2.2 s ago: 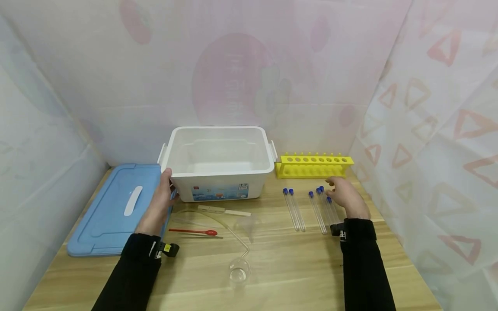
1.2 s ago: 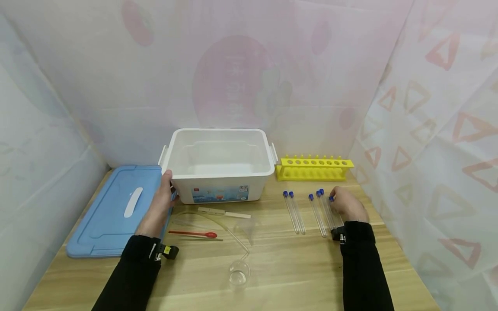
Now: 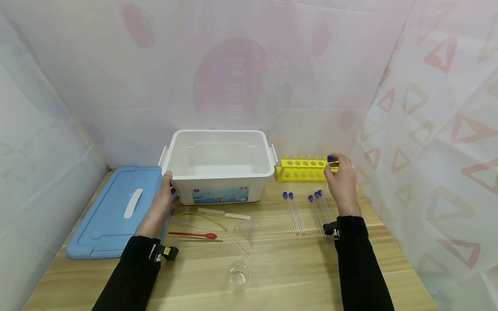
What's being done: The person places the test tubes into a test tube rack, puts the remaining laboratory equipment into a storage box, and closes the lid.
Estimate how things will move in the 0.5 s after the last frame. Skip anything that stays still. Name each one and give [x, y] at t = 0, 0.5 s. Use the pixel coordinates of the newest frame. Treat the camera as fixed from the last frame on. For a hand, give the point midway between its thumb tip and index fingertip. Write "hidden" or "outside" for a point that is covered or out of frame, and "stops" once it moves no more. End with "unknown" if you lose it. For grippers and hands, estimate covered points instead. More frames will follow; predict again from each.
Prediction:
clear test tube with blue cap: [333, 171] [331, 156]
right hand: [321, 160] [321, 146]

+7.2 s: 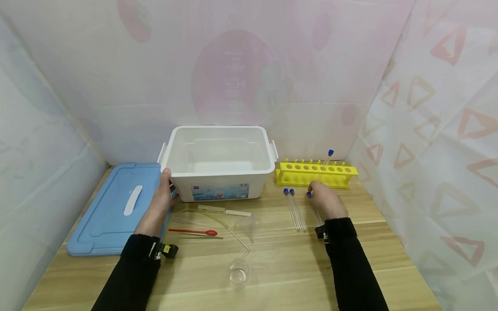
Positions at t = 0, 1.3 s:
clear test tube with blue cap: [317, 213] [315, 190]
right hand: [303, 195] [301, 178]

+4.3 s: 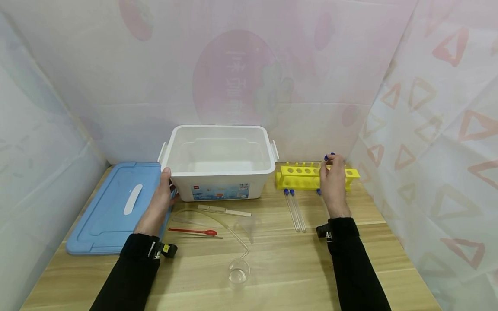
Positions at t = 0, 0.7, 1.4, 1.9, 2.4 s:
right hand: [318, 160] [315, 162] [316, 162] [317, 157] [303, 166]

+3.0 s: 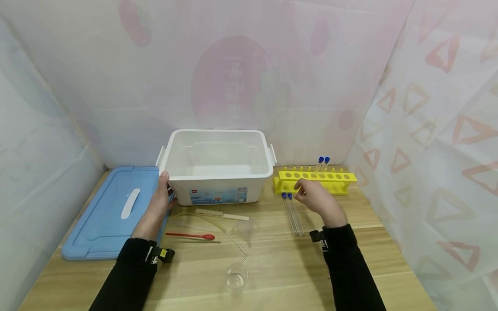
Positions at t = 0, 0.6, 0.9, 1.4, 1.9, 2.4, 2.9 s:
clear test tube with blue cap: [296, 215] [296, 215] [297, 215] [299, 214] [299, 213] [298, 202] [300, 180]
right hand: [287, 193] [284, 198] [285, 199] [286, 198] [284, 197] [284, 189] [288, 171]

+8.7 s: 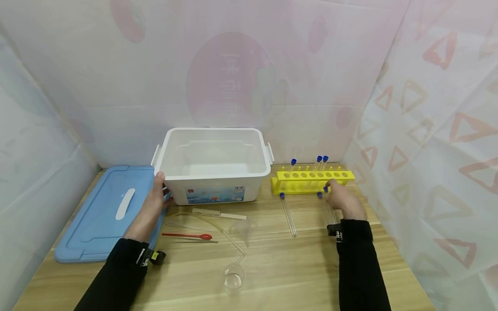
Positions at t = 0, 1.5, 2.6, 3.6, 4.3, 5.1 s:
clear test tube with blue cap: [333, 207] [349, 159] [354, 168] [348, 174] stops
right hand: [319, 192] [346, 151] [353, 159] [348, 166] [338, 162] [318, 190]

